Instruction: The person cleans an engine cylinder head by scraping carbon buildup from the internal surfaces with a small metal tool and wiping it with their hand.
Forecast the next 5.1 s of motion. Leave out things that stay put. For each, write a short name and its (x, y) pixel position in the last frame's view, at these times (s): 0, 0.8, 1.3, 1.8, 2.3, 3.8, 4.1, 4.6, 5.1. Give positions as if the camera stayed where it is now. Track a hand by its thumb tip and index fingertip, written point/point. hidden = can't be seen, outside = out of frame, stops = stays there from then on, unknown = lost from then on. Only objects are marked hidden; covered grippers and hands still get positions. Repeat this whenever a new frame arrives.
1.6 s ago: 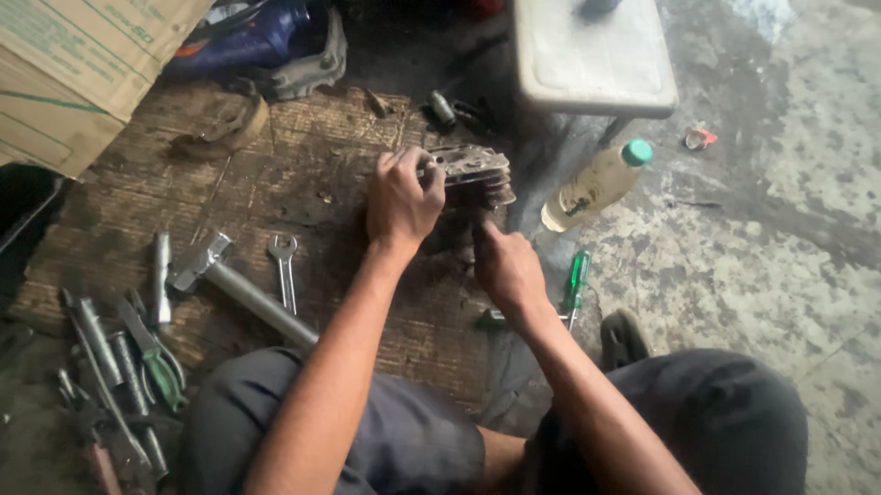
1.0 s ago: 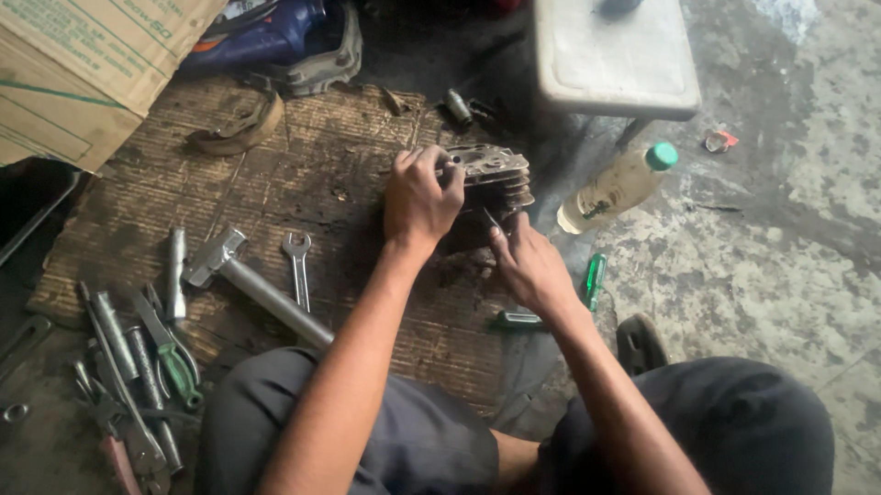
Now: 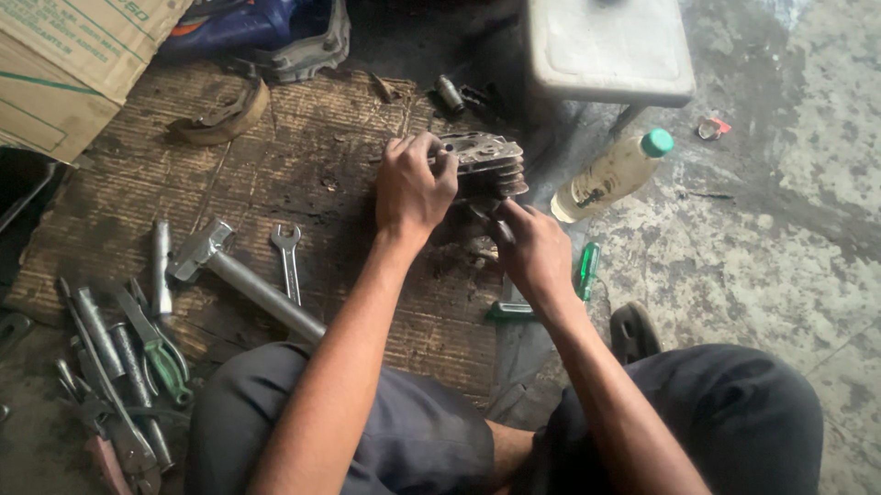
right hand: (487, 220)/(493, 209) (487, 231)/(487, 208) (482, 237)/(492, 216) (485, 240)/(492, 215) (485, 237)/(489, 214) (486, 246)/(490, 218) (481, 238)/(493, 223) (480, 228)/(489, 214) (482, 237)/(494, 216)

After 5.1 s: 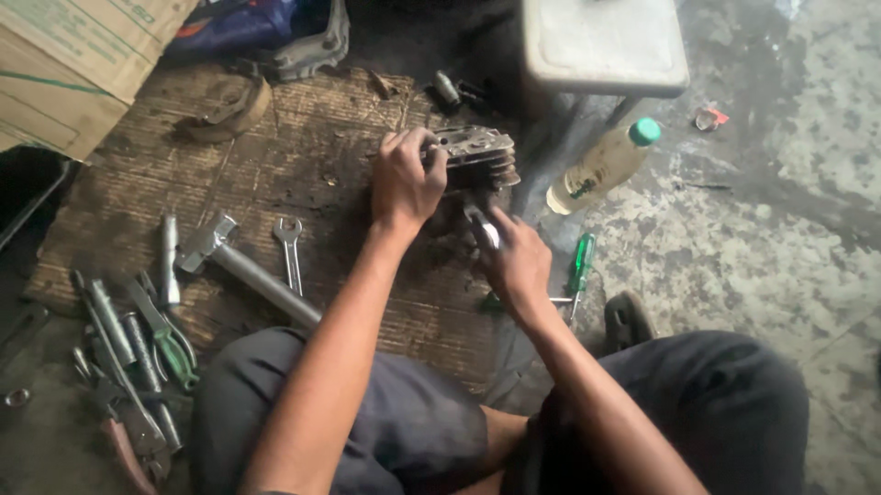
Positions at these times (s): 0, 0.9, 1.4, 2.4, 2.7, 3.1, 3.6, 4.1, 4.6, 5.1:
small metal scraper blade: (489, 232) (480, 224) (472, 225) (472, 223) (469, 225) (484, 223) (474, 225) (464, 228) (459, 216) (487, 225)
right hand: (475, 228)/(486, 208) (469, 222)/(476, 203) (454, 225)/(468, 203) (457, 224)/(468, 205) (459, 217)/(468, 206) (469, 218)/(478, 201) (463, 224)/(469, 200) (452, 223)/(463, 209) (463, 218)/(470, 203) (472, 217)/(481, 204)

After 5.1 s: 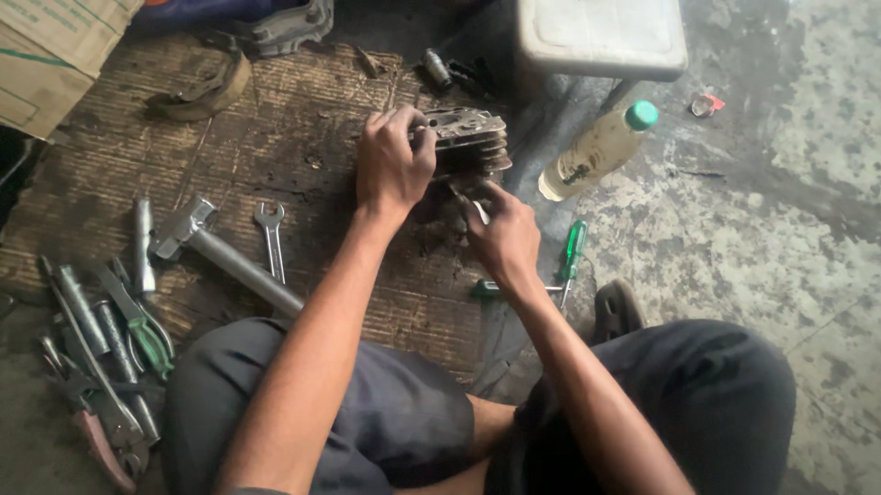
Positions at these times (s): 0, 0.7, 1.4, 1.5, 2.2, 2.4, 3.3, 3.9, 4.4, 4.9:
small metal scraper blade: (476, 209) (455, 208) (472, 205) (466, 207) (460, 208) (473, 205) (458, 208) (458, 207) (447, 213) (458, 208)
left hand: (425, 123)/(421, 129) (423, 122)/(419, 126) (421, 124)/(418, 128) (424, 122)/(418, 125) (424, 122)/(420, 126) (421, 124)/(419, 128) (427, 121)/(418, 130) (447, 104)/(425, 121) (441, 107)/(426, 119) (443, 109)/(427, 117)
right hand: (461, 201)/(470, 186) (440, 200)/(448, 186) (459, 196)/(469, 180) (446, 198)/(457, 182) (449, 201)/(456, 185) (454, 196)/(464, 183) (443, 202)/(449, 186) (440, 204)/(451, 192) (442, 215)/(447, 184) (448, 209)/(455, 186)

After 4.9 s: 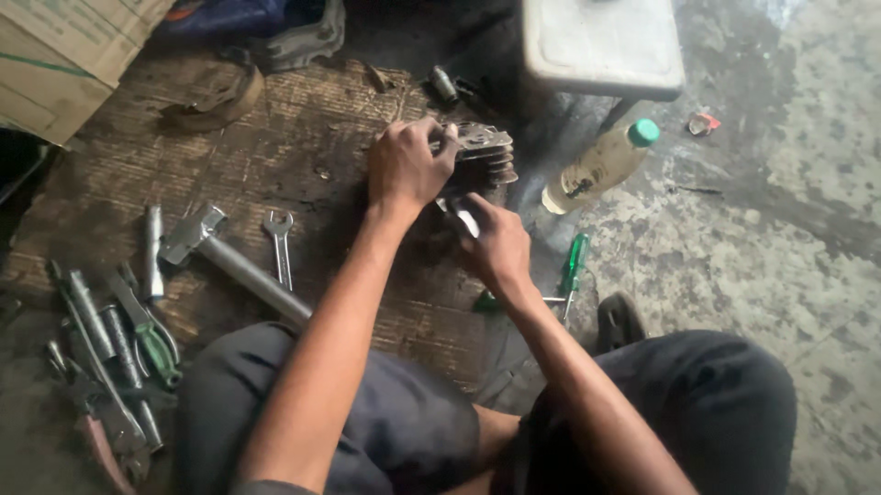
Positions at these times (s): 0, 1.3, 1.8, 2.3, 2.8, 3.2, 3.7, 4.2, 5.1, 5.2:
small metal scraper blade: (465, 221) (459, 226) (462, 223) (468, 221) (482, 218) (478, 220) (483, 217) (483, 217) (554, 165) (566, 157)
right hand: (455, 222)/(463, 200) (446, 218)/(451, 201) (444, 214)/(452, 199) (454, 217)/(462, 201) (459, 212)/(467, 199) (461, 209)/(472, 198) (461, 210)/(474, 196) (466, 209)/(475, 196) (513, 173)/(514, 176) (543, 158)/(537, 156)

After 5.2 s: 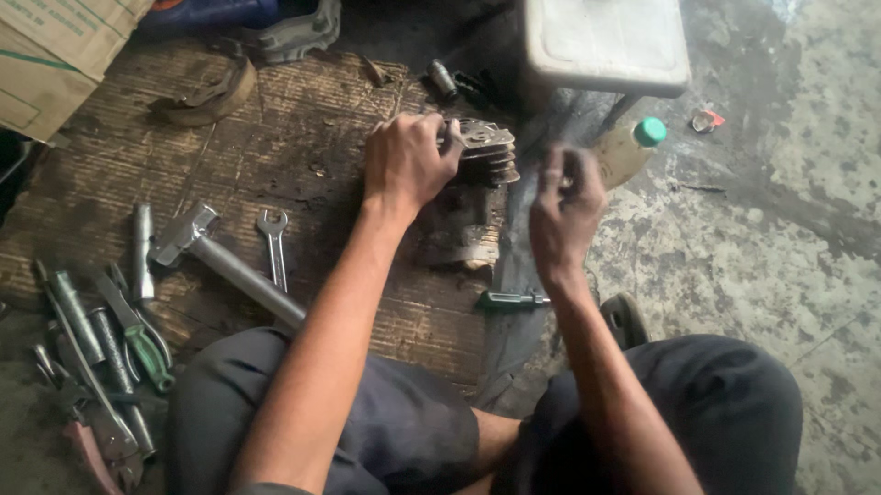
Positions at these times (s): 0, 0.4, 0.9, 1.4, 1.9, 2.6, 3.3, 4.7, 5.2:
small metal scraper blade: (575, 157) (639, 114) hidden hidden hidden hidden hidden hidden hidden
right hand: (549, 157)/(543, 154) (637, 149)/(686, 84) (556, 177)/(532, 151) (489, 211)/(461, 203) (412, 289)/(401, 262) (456, 276)/(440, 238) (472, 223)/(478, 208) (465, 212)/(473, 214) (462, 210)/(461, 203)

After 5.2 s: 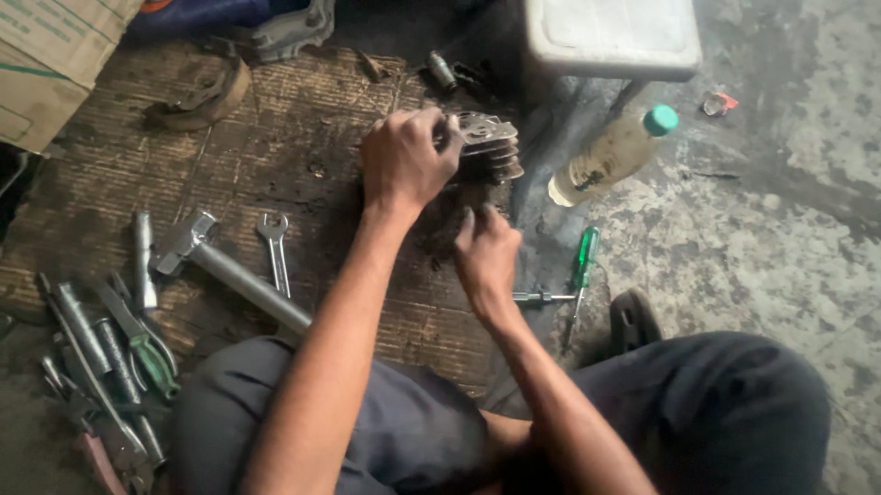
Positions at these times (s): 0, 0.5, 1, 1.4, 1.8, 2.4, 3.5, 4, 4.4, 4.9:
right hand: (464, 208)/(463, 201) (455, 222)/(457, 217) (455, 222)/(457, 219) (448, 228)/(452, 222) (444, 238)/(454, 220) (446, 242)/(462, 211) (447, 234)/(457, 216) (445, 240)/(457, 216) (448, 233)/(455, 216) (464, 214)/(469, 212)

